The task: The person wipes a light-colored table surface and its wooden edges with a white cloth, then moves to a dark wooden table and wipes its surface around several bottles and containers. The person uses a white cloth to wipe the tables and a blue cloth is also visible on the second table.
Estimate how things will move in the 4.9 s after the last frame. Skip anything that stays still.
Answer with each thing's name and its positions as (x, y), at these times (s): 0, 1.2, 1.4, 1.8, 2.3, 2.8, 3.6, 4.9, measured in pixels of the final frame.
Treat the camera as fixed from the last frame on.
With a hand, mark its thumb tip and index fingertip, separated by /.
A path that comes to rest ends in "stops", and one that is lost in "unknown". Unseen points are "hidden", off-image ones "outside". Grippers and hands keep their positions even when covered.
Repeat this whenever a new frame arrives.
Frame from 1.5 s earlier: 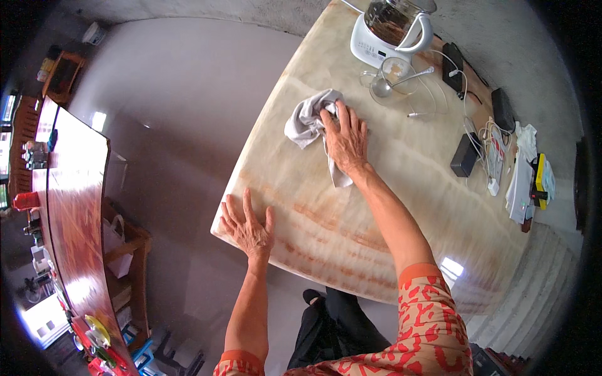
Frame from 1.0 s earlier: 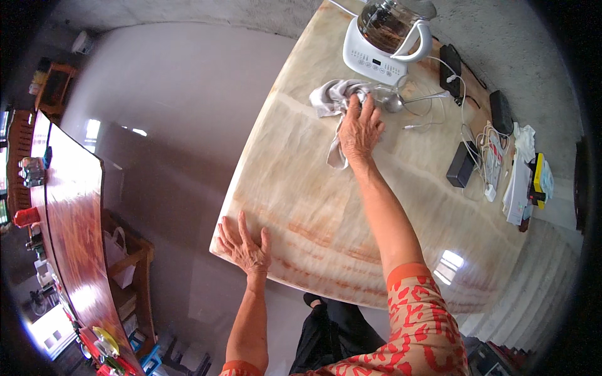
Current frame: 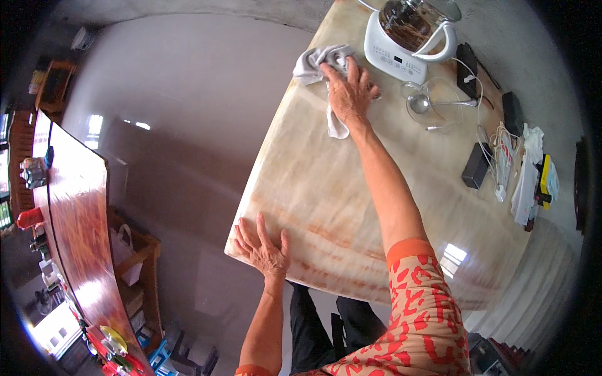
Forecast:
white cloth: (326, 70) (352, 111) (289, 139) (245, 225) (266, 152) (276, 160) (323, 65) (320, 84)
left hand: (283, 231)/(258, 215) (289, 232)/(263, 214) (290, 229)/(264, 212) (226, 242)/(231, 233) (258, 236)/(242, 224) (247, 212)/(247, 213) (242, 223)/(243, 228) (210, 219)/(210, 215)
right hand: (330, 84)/(324, 68) (347, 126)/(352, 110) (293, 156)/(287, 140) (243, 245)/(235, 237) (261, 165)/(263, 161) (268, 177)/(284, 152) (305, 74)/(329, 51) (303, 95)/(328, 72)

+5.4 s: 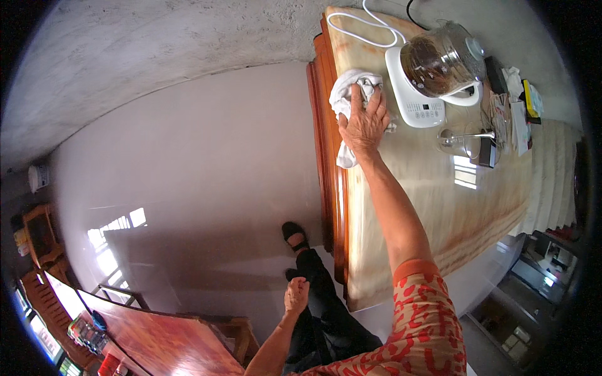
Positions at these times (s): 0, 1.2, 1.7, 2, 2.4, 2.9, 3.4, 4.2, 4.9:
white cloth: (356, 99) (351, 186) (351, 191) (344, 127) (341, 125) (349, 181) (350, 229) (340, 221) (350, 279)
left hand: (308, 283)/(303, 279) (302, 293)/(299, 290) (307, 294)/(304, 291) (307, 286)/(304, 283) (313, 283)/(310, 280) (299, 298)/(297, 295) (292, 315)/(290, 311) (250, 334)/(249, 333) (211, 310)/(187, 307)
right hand: (343, 116)/(355, 86) (346, 208)/(347, 197) (353, 215)/(349, 196) (344, 147)/(343, 137) (345, 154)/(344, 145) (356, 207)/(348, 198) (346, 247)/(345, 237) (342, 234)/(337, 221) (337, 288)/(338, 283)

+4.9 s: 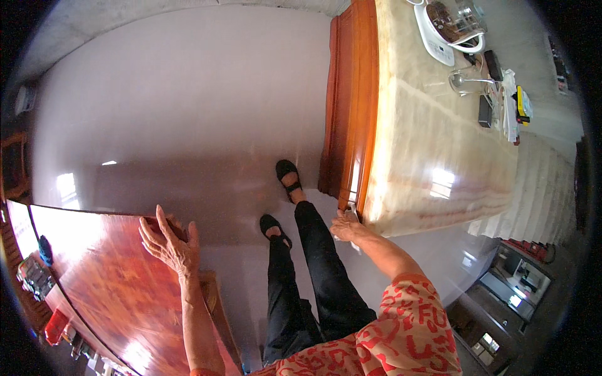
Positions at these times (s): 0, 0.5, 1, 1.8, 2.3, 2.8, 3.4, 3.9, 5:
white cloth: (350, 222) (362, 136) (355, 194) (349, 161) (353, 105) (367, 51) (368, 45) (389, 27) (401, 25)
left hand: (187, 225)/(158, 209) (179, 229)/(156, 211) (184, 227)/(159, 209) (182, 234)/(158, 216) (181, 240)/(159, 225) (181, 233)/(159, 227) (218, 85)/(216, 80) (393, 45)/(391, 32) (409, 26)/(402, 10)
right hand: (335, 230)/(335, 227) (361, 165)/(359, 155) (341, 214)/(345, 209) (344, 175)/(344, 170) (347, 114)/(351, 105) (362, 64)/(359, 50) (375, 45)/(374, 42) (386, 39)/(401, 36) (416, 66)/(431, 65)

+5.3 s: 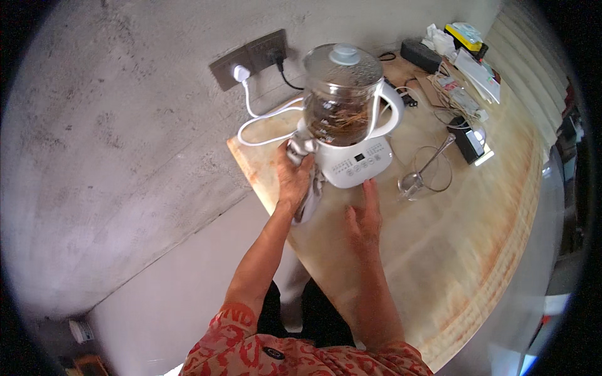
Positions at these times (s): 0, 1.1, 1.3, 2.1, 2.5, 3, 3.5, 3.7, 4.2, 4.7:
white cloth: (303, 160) (242, 138) (245, 144) (249, 166) (271, 193) (262, 155) (293, 205) (287, 201) (257, 167) (299, 227)
left hand: (310, 157)/(293, 140) (253, 156)/(249, 143) (257, 161)/(255, 148) (259, 173)/(248, 165) (285, 207)/(271, 194) (258, 154)/(255, 150) (307, 221)/(299, 212) (302, 214)/(294, 207) (268, 172)/(260, 166) (315, 240)/(302, 226)
right hand: (350, 209)/(368, 181) (348, 212)/(356, 183) (348, 211)/(356, 184) (358, 207)/(355, 192) (358, 209)/(355, 194) (362, 209)/(361, 195) (362, 209)/(357, 193) (362, 212)/(358, 194) (364, 205)/(358, 191) (363, 205)/(355, 189)

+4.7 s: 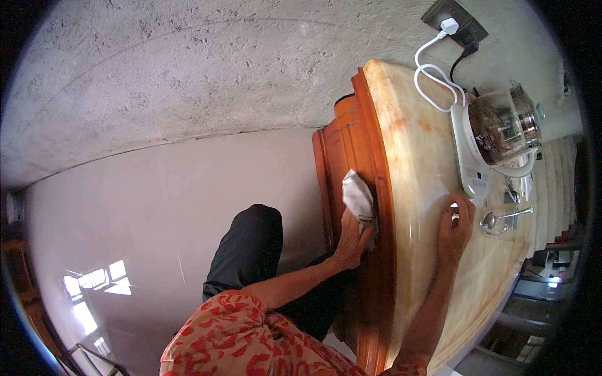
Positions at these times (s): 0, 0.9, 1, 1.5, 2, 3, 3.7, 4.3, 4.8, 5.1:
white cloth: (357, 199) (347, 172) (349, 189) (352, 185) (345, 113) (336, 138) (316, 196) (334, 160) (327, 131) (322, 161)
left hand: (369, 222)/(362, 199) (348, 161)/(350, 157) (350, 182)/(351, 177) (359, 196)/(354, 181) (352, 120)/(344, 109) (337, 133)/(333, 130) (322, 192)/(320, 188) (343, 170)/(341, 161) (329, 135)/(327, 133) (330, 165)/(326, 157)
right hand: (449, 216)/(453, 197) (455, 217)/(457, 199) (453, 214)/(456, 197) (455, 219)/(458, 201) (453, 216)/(456, 199) (460, 221)/(461, 205) (447, 210)/(448, 194) (455, 218)/(458, 203) (461, 219)/(461, 207) (461, 219)/(461, 205)

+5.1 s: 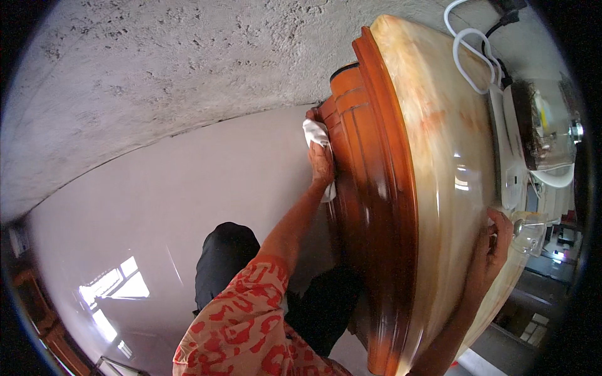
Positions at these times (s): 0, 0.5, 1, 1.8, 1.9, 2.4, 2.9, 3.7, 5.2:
white cloth: (319, 143) (332, 224) (319, 118) (311, 109) (322, 71) (352, 164) (357, 253) (375, 232) (382, 356)
left hand: (329, 147)/(323, 137) (333, 216)/(338, 212) (331, 130)/(325, 112) (330, 130)/(315, 103) (335, 106)/(323, 72) (360, 200)/(367, 171) (354, 285)/(370, 269) (347, 168)/(375, 203) (405, 284)/(453, 290)
right hand: (488, 232)/(490, 214) (477, 221)/(481, 199) (479, 228)/(484, 208) (468, 232)/(479, 209) (463, 224)/(475, 204) (466, 213)/(479, 198) (462, 205)/(473, 191) (324, 244)/(356, 232) (380, 359)/(385, 366)

